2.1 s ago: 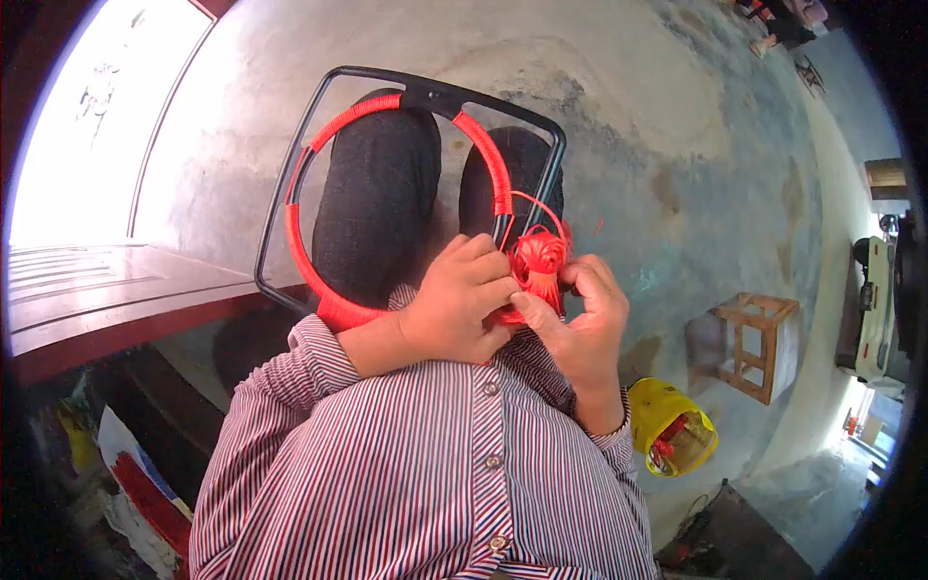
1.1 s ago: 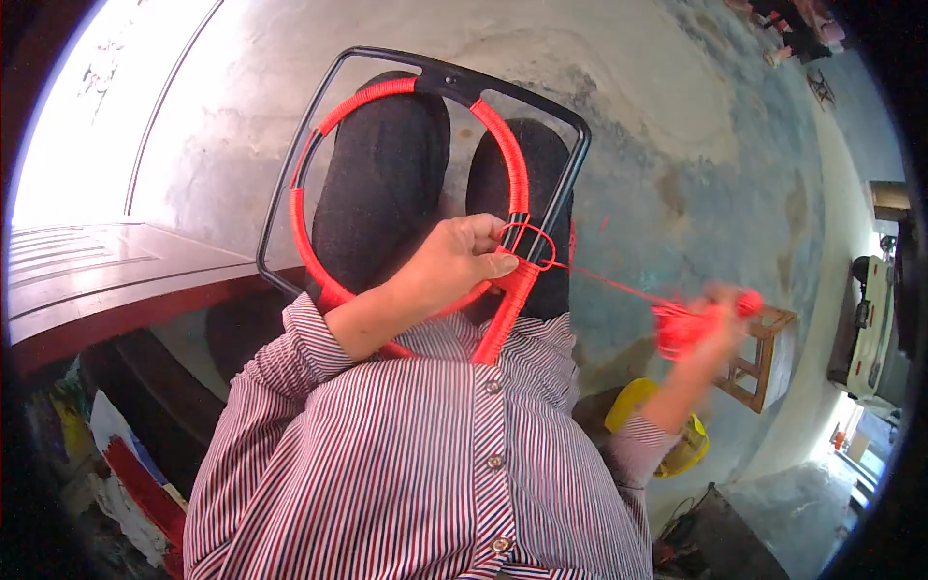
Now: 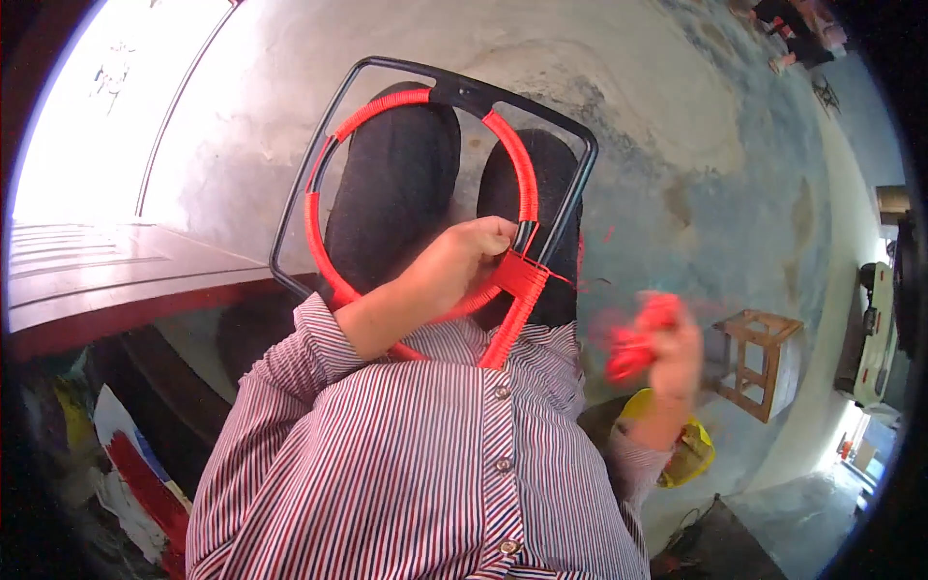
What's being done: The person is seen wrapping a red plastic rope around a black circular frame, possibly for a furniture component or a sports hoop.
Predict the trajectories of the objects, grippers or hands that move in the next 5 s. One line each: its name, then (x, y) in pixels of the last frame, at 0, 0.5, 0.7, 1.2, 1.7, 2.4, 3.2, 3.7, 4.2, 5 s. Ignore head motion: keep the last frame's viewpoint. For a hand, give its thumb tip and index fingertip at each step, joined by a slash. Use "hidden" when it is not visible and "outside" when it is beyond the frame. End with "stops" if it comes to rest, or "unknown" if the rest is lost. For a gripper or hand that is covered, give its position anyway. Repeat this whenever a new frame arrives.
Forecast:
bundle of red plastic rope: (641, 336) (535, 251) (525, 216) (608, 314) (572, 313) (594, 352) (527, 187) (603, 263) (599, 324) (746, 365)
left hand: (503, 235)/(526, 242) (481, 219)/(485, 208) (501, 262)/(497, 232) (492, 237)/(507, 231) (503, 261)/(536, 243) (500, 255)/(494, 255) (488, 255)/(494, 220) (498, 259)/(517, 252) (511, 261)/(517, 251) (497, 215)/(523, 237)
right hand: (649, 331)/(648, 300) (592, 252)/(622, 207) (510, 266)/(507, 216) (630, 303)/(628, 295) (555, 296)/(553, 288) (598, 321)/(601, 331) (568, 249)/(596, 231) (649, 298)/(638, 280) (609, 289)/(619, 259) (780, 355)/(776, 347)

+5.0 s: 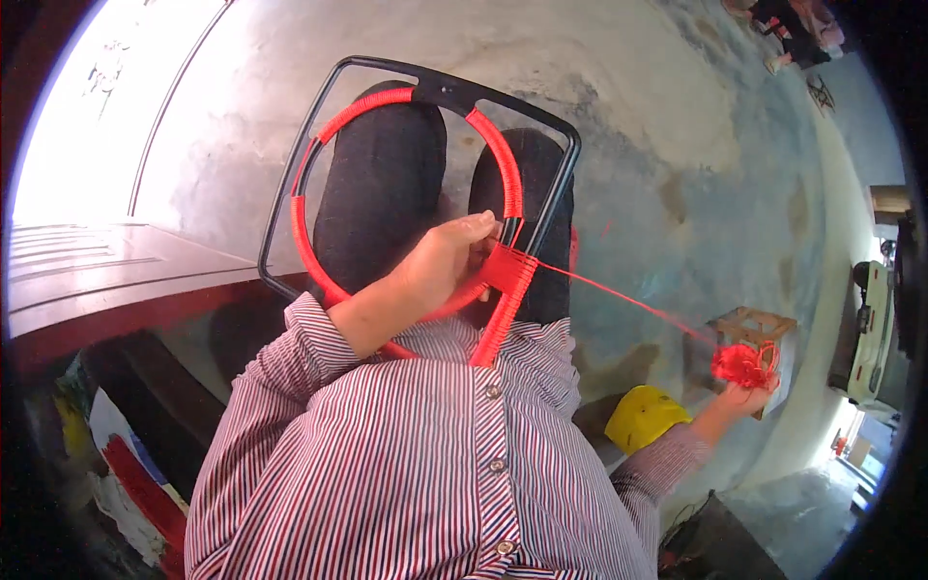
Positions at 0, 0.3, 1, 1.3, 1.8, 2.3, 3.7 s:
bundle of red plastic rope: (741, 365) (554, 343) (536, 216) (621, 319) (598, 304) (585, 303) (536, 222)
left hand: (489, 212)/(516, 235) (475, 209)/(515, 235) (468, 251)/(476, 216) (474, 221)/(490, 202) (490, 242)/(525, 221) (489, 239)/(513, 243) (478, 245)/(484, 211)
right hand: (776, 357)/(772, 349) (553, 347)/(550, 306) (539, 238)/(548, 196) (644, 316)/(634, 300) (610, 273)/(605, 243) (618, 257)/(607, 267) (548, 226)/(586, 202)

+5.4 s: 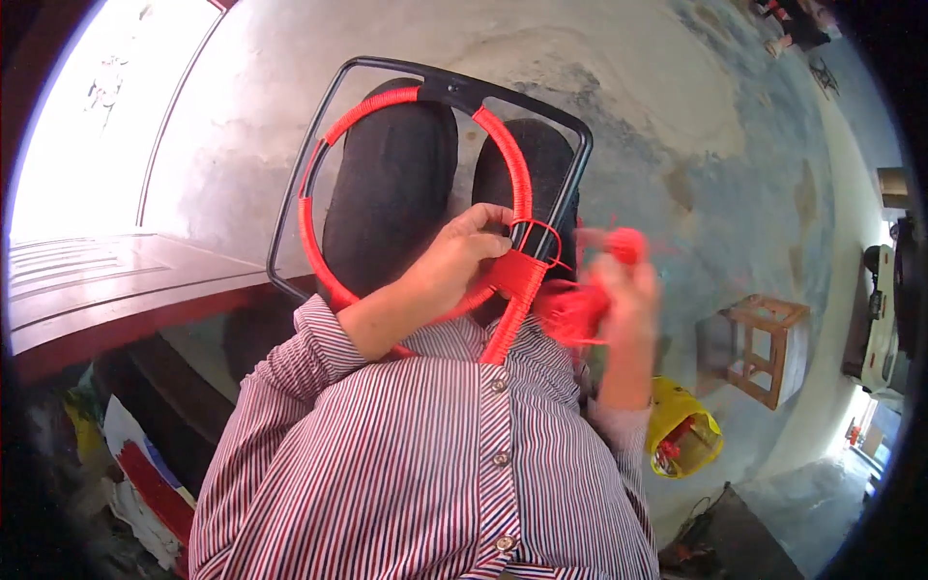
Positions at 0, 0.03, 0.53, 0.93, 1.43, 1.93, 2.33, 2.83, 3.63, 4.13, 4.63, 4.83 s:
bundle of red plastic rope: (589, 293) (572, 294) (603, 313) (715, 326) (562, 328) (507, 235) (607, 299) (594, 292) (613, 313) (599, 286) (637, 258) (547, 208)
left hand: (505, 244)/(521, 222) (504, 244)/(521, 222) (511, 263)/(511, 248) (501, 225)/(512, 236) (482, 205)/(531, 216) (479, 221)/(488, 212) (485, 208)/(502, 208) (501, 230)/(535, 220) (496, 241)/(529, 231) (471, 263)/(513, 270) (477, 245)/(512, 241) (474, 221)/(479, 170)
right hand: (626, 262)/(618, 249) (576, 253)/(576, 242) (598, 273)/(604, 262) (753, 289)/(748, 273) (538, 313)/(536, 267) (503, 252)/(511, 188) (635, 298)/(635, 284) (583, 267)/(577, 248) (611, 281)/(610, 284) (581, 264)/(580, 254) (648, 226)/(656, 199) (527, 221)/(514, 192)

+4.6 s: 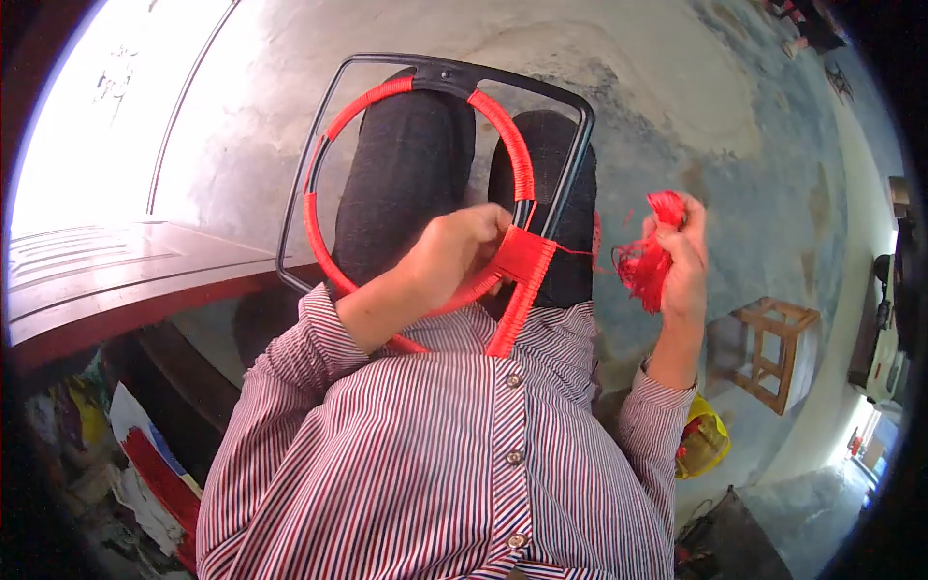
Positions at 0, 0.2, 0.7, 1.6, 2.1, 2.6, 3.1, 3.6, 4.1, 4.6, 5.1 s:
bundle of red plastic rope: (650, 254) (560, 200) (618, 185) (538, 190) (475, 182) (468, 175) (677, 292) (584, 257) (567, 345) (538, 257) (535, 220)
left hand: (488, 237)/(524, 233) (486, 212)/(491, 160) (500, 231)/(522, 202) (477, 190)/(494, 178) (493, 201)/(502, 204) (501, 201)/(519, 201) (515, 220)/(531, 208) (525, 244)/(535, 228) (542, 251)/(518, 203) (499, 195)/(534, 221) (466, 212)/(492, 226)
right hand: (662, 221)/(671, 194) (539, 213)/(526, 183) (571, 198)/(577, 189) (509, 313)/(496, 291) (583, 227)/(579, 223) (550, 232)/(558, 214) (732, 328)/(729, 293) (562, 256)/(566, 240) (578, 382)/(551, 335) (539, 251)/(537, 211) (545, 265)/(551, 227)

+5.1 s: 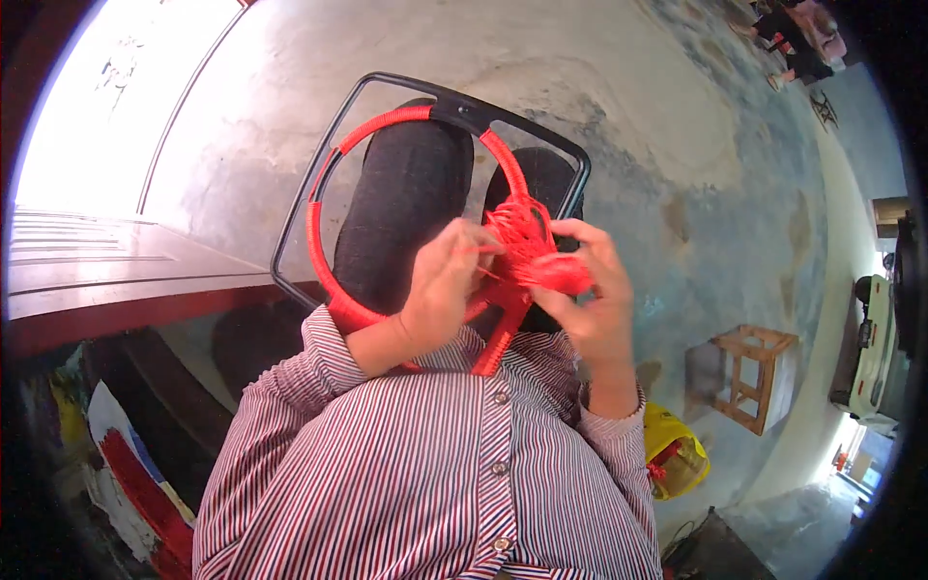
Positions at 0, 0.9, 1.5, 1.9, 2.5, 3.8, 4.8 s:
bundle of red plastic rope: (534, 251) (596, 338) (603, 343) (652, 284) (477, 212) (521, 229) (618, 326)
left hand: (472, 240)/(493, 254) (510, 245)/(527, 245) (493, 251)/(516, 254) (504, 253)/(529, 246) (493, 267)/(510, 248) (507, 253)/(528, 251) (513, 273)/(515, 265)
right hand: (540, 293)/(548, 258) (590, 321)/(592, 321) (611, 312)/(613, 312) (671, 266)/(673, 248) (532, 285)/(550, 266) (565, 279)/(566, 265) (620, 301)/(637, 273)

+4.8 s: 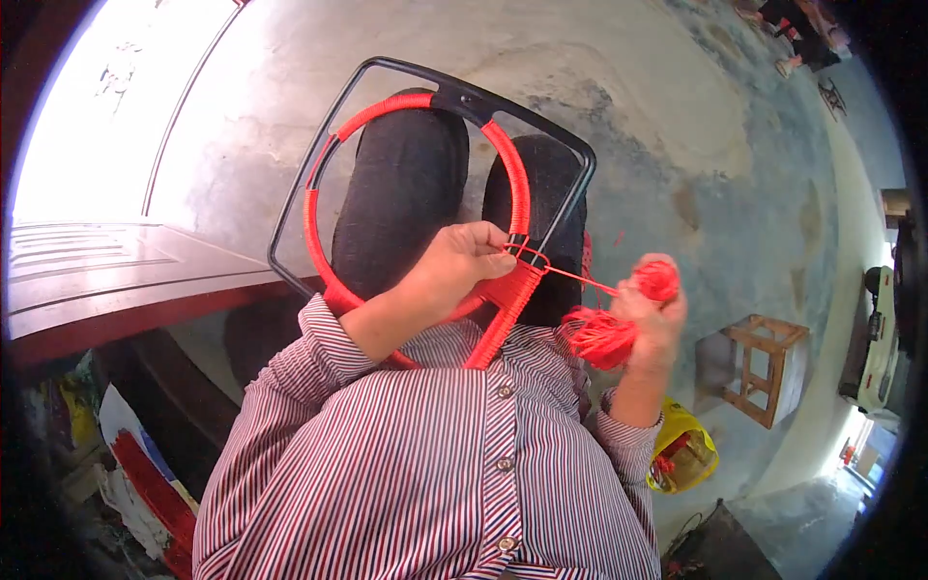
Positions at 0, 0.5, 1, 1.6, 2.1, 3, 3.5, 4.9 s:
bundle of red plastic rope: (621, 316) (548, 426) (531, 253) (707, 321) (613, 308) (515, 229) (484, 205) (744, 338)
left hand: (511, 263)/(514, 255) (516, 247)/(503, 206) (477, 208)/(508, 217) (483, 218)/(502, 229) (497, 241)/(533, 236) (487, 223)/(500, 193) (494, 264)/(516, 250) (497, 222)/(517, 225)
right hand: (623, 290)/(640, 261) (574, 445)/(543, 415) (560, 267)/(569, 224) (748, 307)/(745, 282) (603, 281)/(602, 281) (528, 243)/(523, 210) (530, 269)/(543, 251) (775, 315)/(768, 317)

